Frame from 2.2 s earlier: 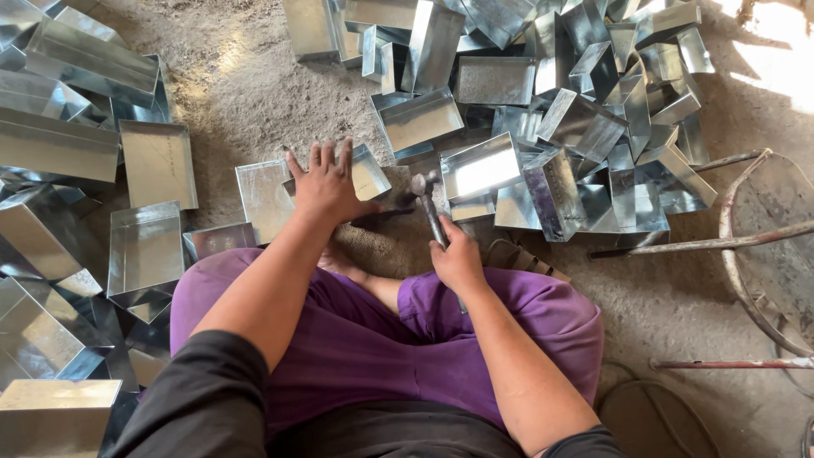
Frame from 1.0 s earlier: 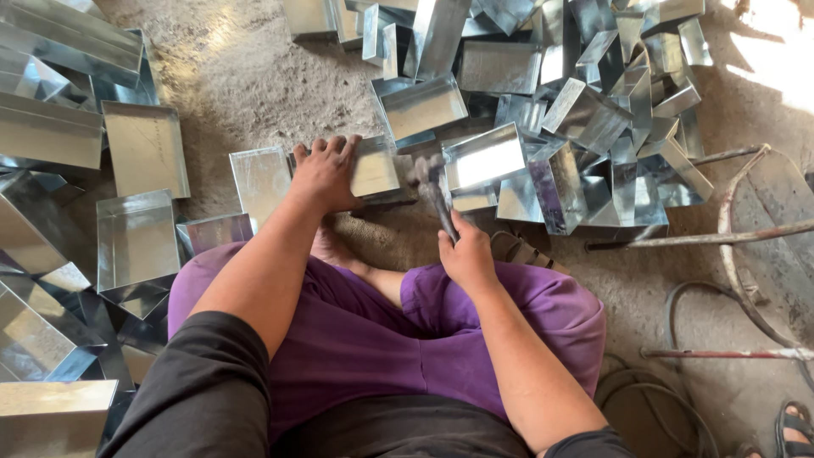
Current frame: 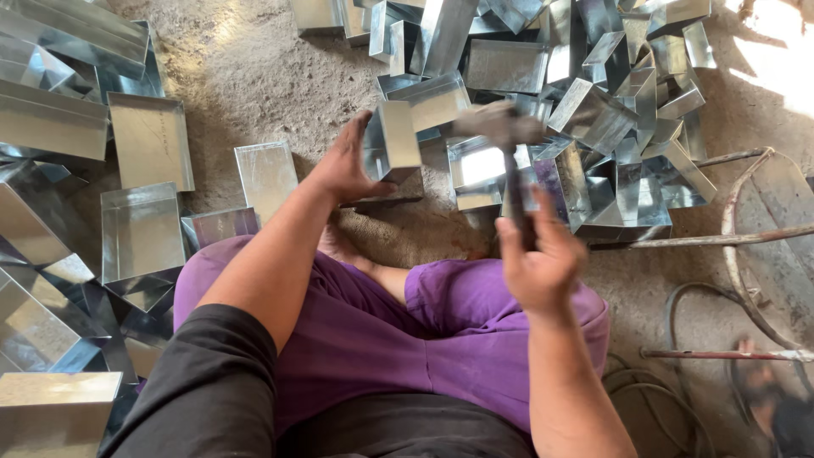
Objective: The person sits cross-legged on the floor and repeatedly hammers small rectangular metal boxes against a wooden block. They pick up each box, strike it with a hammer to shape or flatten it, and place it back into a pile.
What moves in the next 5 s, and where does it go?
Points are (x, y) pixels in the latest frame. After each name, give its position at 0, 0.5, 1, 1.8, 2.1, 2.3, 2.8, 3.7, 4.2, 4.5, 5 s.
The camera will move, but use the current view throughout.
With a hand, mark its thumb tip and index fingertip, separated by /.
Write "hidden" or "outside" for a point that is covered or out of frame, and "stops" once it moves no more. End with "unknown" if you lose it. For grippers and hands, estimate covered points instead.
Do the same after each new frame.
ball-peen hammer: (511, 172) (655, 228) (429, 188) (441, 203) (453, 205) (504, 162) (413, 142) (483, 181) (470, 189) (465, 179) (414, 194)
small rectangular metal box: (392, 141) (340, 186) (339, 186) (354, 175) (381, 160) (408, 167) (409, 167) (403, 183) (364, 163) (356, 149) (349, 149)
left hand: (394, 191)/(366, 109) (354, 171)/(317, 145) (358, 171)/(319, 141) (352, 164)/(330, 136) (352, 151)/(351, 142) (377, 168)/(375, 149) (385, 166)/(381, 147) (386, 168)/(380, 145) (350, 149)/(322, 103) (326, 141)/(325, 142) (322, 145)/(322, 137)
right hand: (505, 215)/(538, 181) (512, 209)/(523, 196) (430, 214)/(441, 190) (438, 226)/(441, 230) (450, 231)/(457, 210) (495, 205)/(507, 178) (443, 182)/(446, 167) (478, 220)/(481, 196) (462, 223)/(466, 203) (468, 225)/(481, 200) (428, 233)/(439, 209)

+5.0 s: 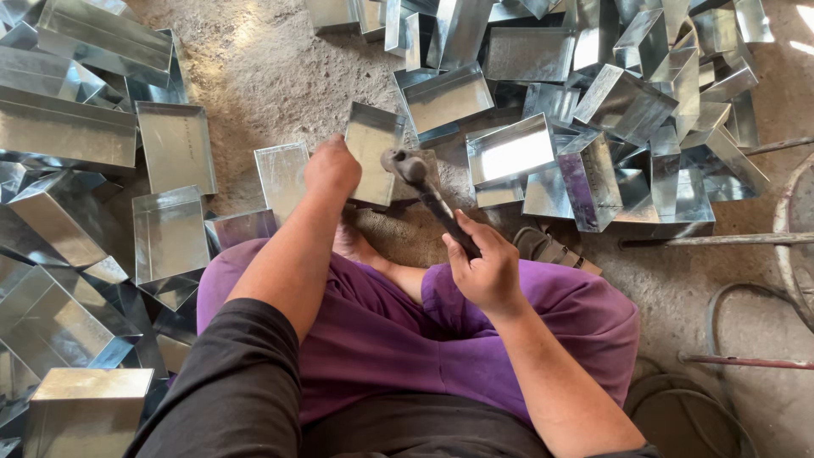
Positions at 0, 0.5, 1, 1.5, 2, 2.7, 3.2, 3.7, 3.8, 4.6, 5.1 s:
ball-peen hammer: (434, 201) (442, 208) (449, 207) (527, 166) (421, 161) (508, 191) (466, 194) (483, 189) (490, 181) (450, 200) (630, 177)
small rectangular metal box: (371, 154) (374, 155) (376, 188) (427, 175) (423, 177) (390, 181) (391, 178) (388, 176) (386, 174) (375, 170) (365, 182)
left hand: (344, 151)/(345, 142) (344, 154)/(343, 140) (363, 161)/(352, 163) (395, 173)/(396, 145) (397, 178)/(400, 148) (384, 168)/(394, 166) (381, 169)/(392, 166) (398, 200)/(384, 140) (390, 219)/(387, 141) (372, 208)/(373, 134) (371, 174)/(341, 149)
right hand: (449, 240)/(459, 216) (457, 243)/(464, 219) (459, 241)/(468, 226) (523, 212)/(536, 186) (445, 206)/(450, 176) (500, 230)/(514, 218) (471, 231)/(481, 211) (487, 227)/(498, 208) (493, 224)/(505, 207) (465, 229)/(472, 213) (585, 235)/(599, 206)

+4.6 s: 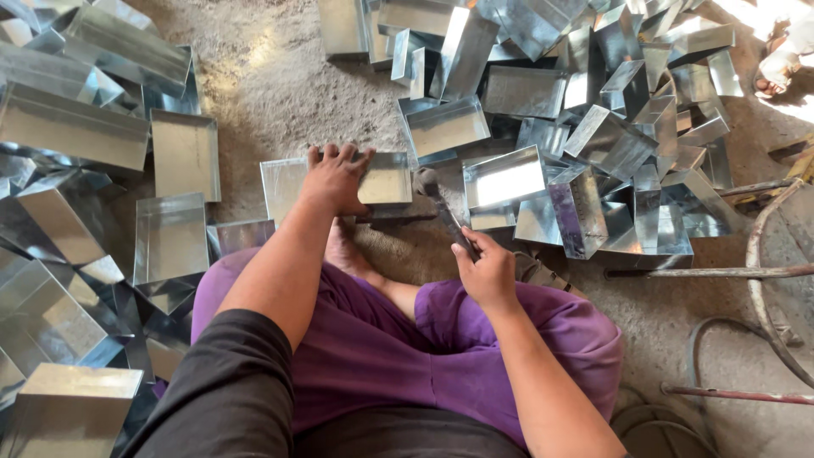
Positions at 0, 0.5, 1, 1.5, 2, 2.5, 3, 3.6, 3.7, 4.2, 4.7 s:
ball-peen hammer: (444, 212) (616, 200) (468, 190) (474, 212) (540, 177) (474, 208) (480, 209) (470, 229) (469, 229) (472, 206) (423, 217)
small rectangular metal box: (373, 178) (361, 189) (355, 193) (383, 189) (408, 163) (403, 157) (410, 159) (374, 192) (374, 189) (373, 166) (370, 165)
left hand: (366, 215)/(374, 143) (369, 181)/(340, 156) (364, 184)/(338, 157) (377, 228)/(383, 153) (410, 212)/(383, 132) (411, 203)/(375, 126) (408, 209)/(383, 132) (397, 195)/(382, 149) (380, 203)/(388, 153) (343, 168)/(343, 161) (343, 162)/(343, 151)
right hand: (456, 241)/(464, 226) (572, 251)/(586, 225) (466, 231)/(474, 216) (472, 233)/(477, 222) (530, 224)/(538, 209) (486, 247)/(499, 229) (483, 246)/(493, 229) (464, 247)/(469, 246) (464, 247)/(469, 245) (470, 247)/(483, 231) (438, 253)/(447, 234)

